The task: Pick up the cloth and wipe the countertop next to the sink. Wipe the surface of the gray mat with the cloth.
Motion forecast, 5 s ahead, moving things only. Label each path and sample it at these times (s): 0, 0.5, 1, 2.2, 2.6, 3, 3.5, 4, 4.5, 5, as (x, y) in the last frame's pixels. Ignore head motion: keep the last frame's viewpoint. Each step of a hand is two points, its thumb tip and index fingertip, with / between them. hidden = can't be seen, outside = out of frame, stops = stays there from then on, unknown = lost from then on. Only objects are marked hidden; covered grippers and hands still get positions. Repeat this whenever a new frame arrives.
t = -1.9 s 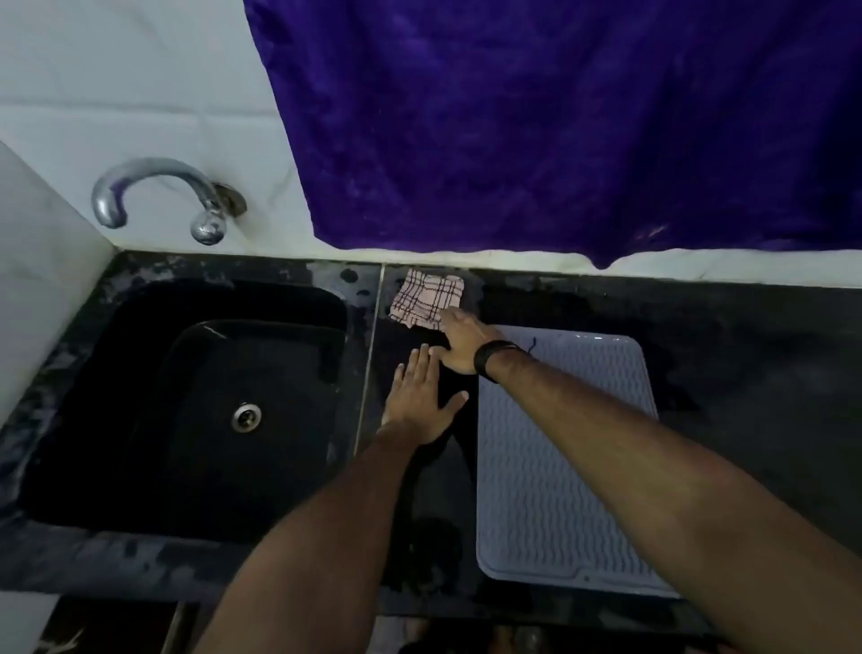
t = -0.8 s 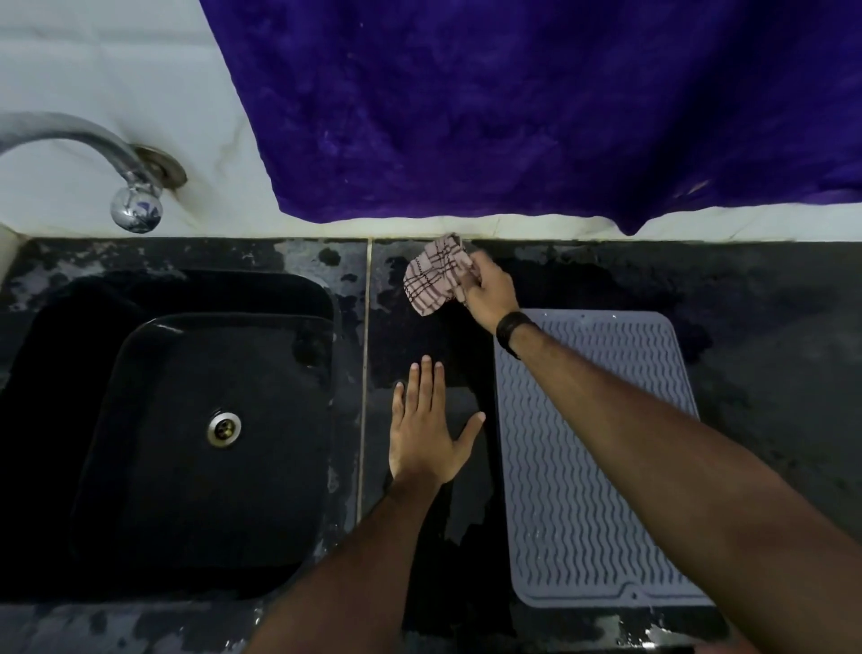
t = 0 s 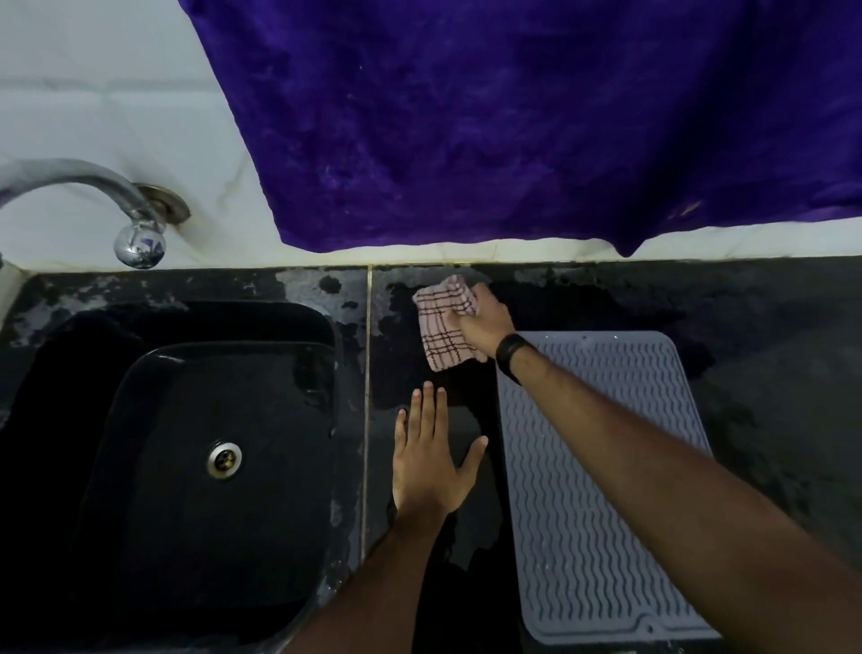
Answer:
pink checkered cloth: (446, 322) (565, 314) (578, 368) (616, 342) (613, 357) (659, 321) (637, 353) (534, 335) (644, 350) (535, 348)
left hand: (479, 433)/(435, 389) (518, 407)/(493, 364) (510, 413)/(501, 374) stops
right hand: (449, 312)/(458, 304) (569, 334)/(570, 314) (585, 364)/(568, 343) (613, 362)/(628, 332) (625, 363)/(612, 338) (657, 348)/(662, 315) (639, 354)/(626, 342) (542, 347)/(534, 317) (654, 357)/(637, 345) (546, 356)/(532, 326)

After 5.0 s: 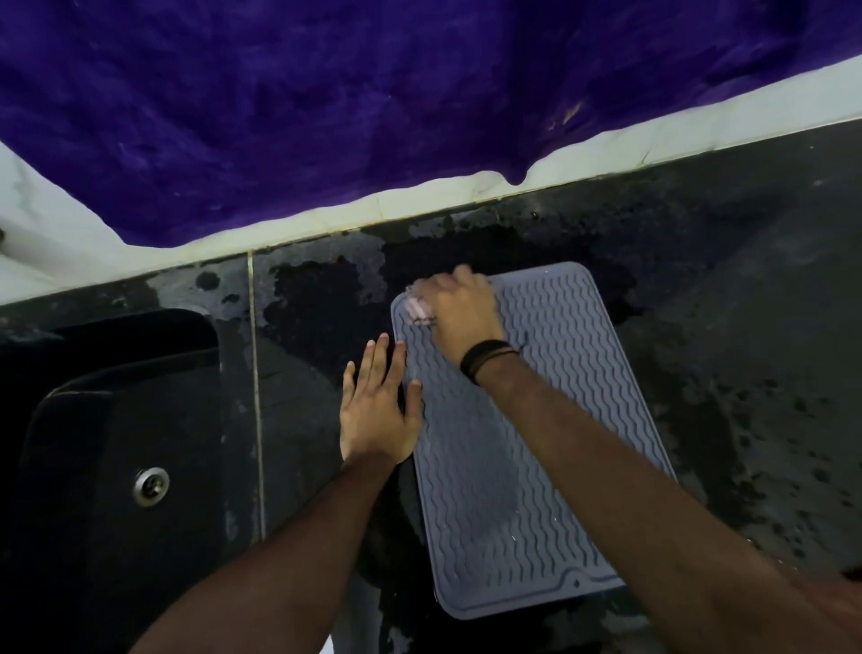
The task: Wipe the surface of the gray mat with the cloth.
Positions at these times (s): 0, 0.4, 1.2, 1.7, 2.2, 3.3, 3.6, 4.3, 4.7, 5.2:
pink checkered cloth: (420, 306) (445, 359) (427, 361) (426, 323) (467, 295) (413, 309) (437, 379) (417, 344) (435, 360) (440, 389)
right hand: (440, 312)/(421, 283) (459, 378)/(439, 349) (444, 377)/(423, 348) (444, 322)/(423, 303) (474, 313)/(482, 286) (425, 322)/(411, 296) (455, 401)/(433, 364) (431, 365)/(415, 330) (455, 371)/(435, 340) (460, 415)/(440, 369)

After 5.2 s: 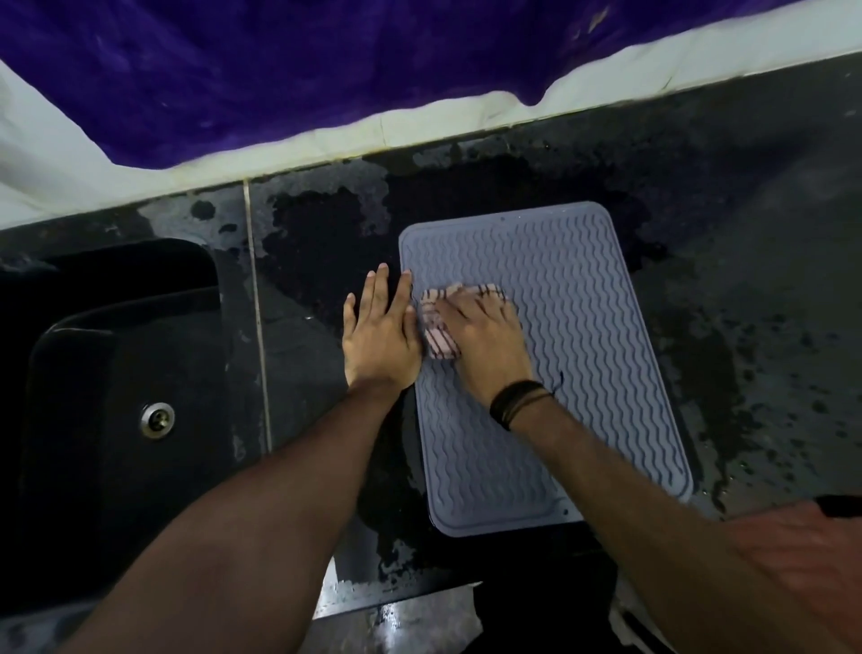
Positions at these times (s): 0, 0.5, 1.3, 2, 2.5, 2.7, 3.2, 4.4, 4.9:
pink checkered cloth: (446, 320) (436, 291) (432, 296) (436, 357) (452, 397) (441, 375) (458, 451) (451, 452) (456, 371)
left hand: (405, 307)/(399, 271) (404, 308)/(400, 272) (405, 305)/(404, 267) (411, 300)/(401, 266) (411, 299)/(397, 268) (406, 296)/(391, 265) (413, 296)/(391, 267) (394, 293)/(384, 266) (395, 292)/(386, 261)
right hand: (465, 346)/(446, 300) (457, 315)/(442, 268) (453, 315)/(432, 280) (457, 380)/(444, 333) (466, 430)/(446, 383) (459, 400)/(439, 354) (481, 471)/(450, 435) (472, 479)/(446, 435) (483, 399)/(460, 348)

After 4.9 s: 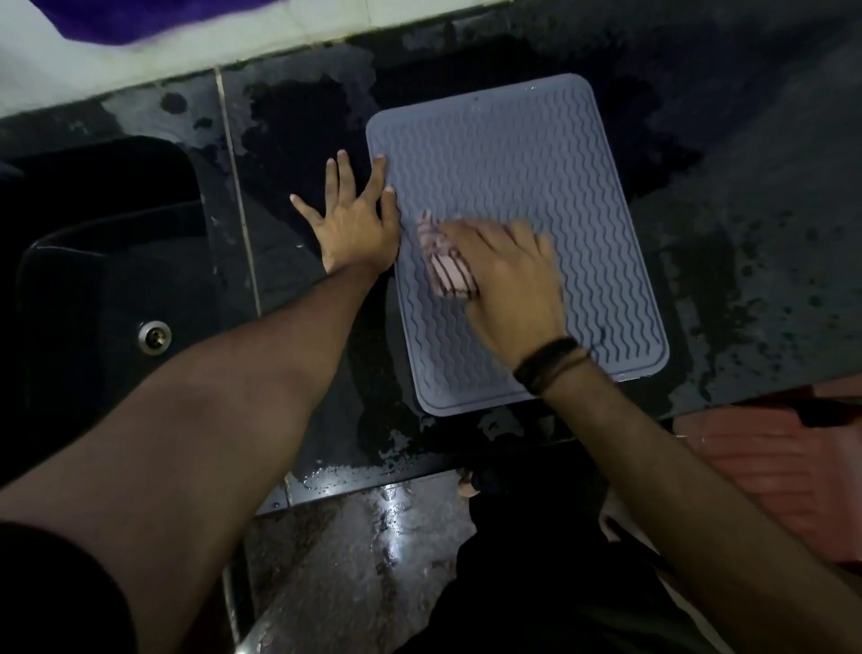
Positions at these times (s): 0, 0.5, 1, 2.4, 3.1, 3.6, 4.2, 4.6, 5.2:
pink checkered cloth: (448, 259) (470, 364) (425, 336) (457, 263) (473, 300) (477, 395) (447, 356) (483, 282) (512, 404)
right hand: (476, 287)/(452, 235) (493, 393)/(462, 350) (439, 353)/(418, 311) (484, 290)/(460, 241) (495, 321)/(468, 272) (501, 413)/(462, 378) (465, 365)/(440, 334) (506, 305)/(485, 251) (533, 428)/(501, 390)

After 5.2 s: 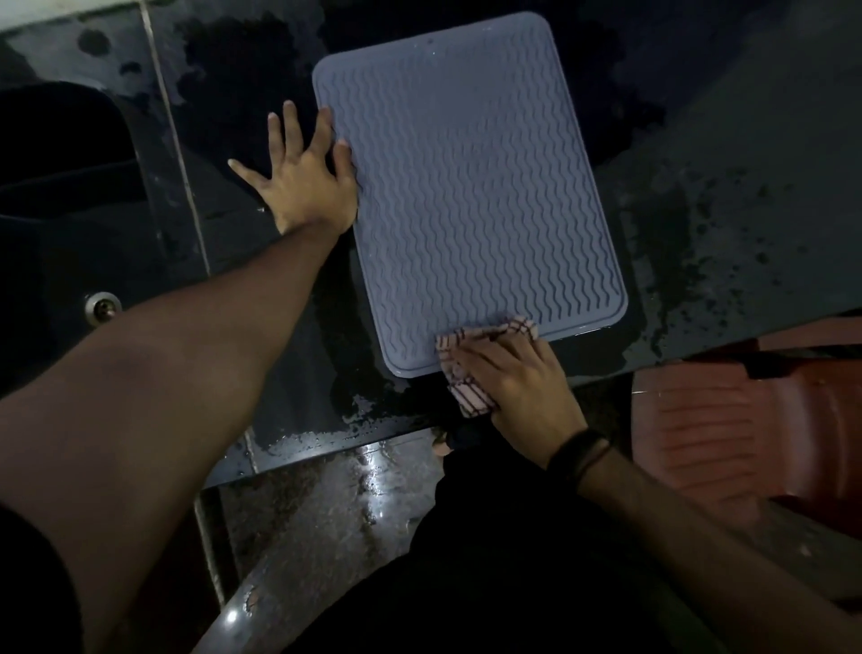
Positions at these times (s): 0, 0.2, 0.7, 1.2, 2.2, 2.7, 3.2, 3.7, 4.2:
pink checkered cloth: (474, 365) (476, 286) (483, 334) (416, 337) (435, 326) (389, 231) (379, 230) (390, 167) (417, 226)
right hand: (495, 388)/(463, 353) (500, 309)/(477, 258) (507, 359)/(474, 317) (436, 358)/(405, 323) (463, 353)/(425, 308) (406, 259)/(379, 209) (393, 253)/(362, 203) (416, 184)/(392, 141) (444, 254)/(415, 209)

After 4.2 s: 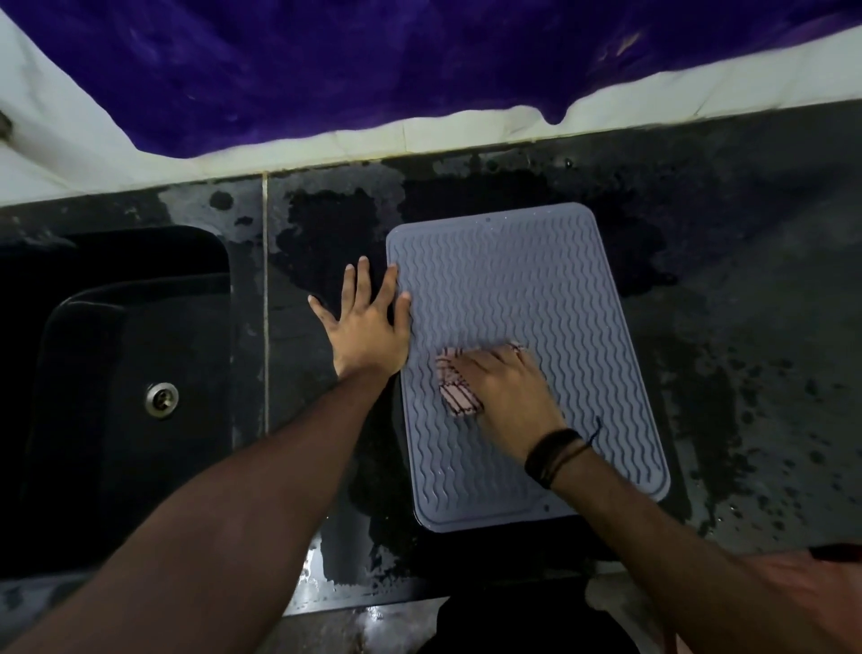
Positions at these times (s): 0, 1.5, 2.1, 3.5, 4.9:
pink checkered cloth: (462, 380) (449, 239) (518, 237) (583, 221) (565, 233)
right hand: (484, 411)/(462, 365) (459, 255)/(457, 224) (527, 253)/(529, 225) (602, 231)/(590, 202) (579, 251)/(586, 221)

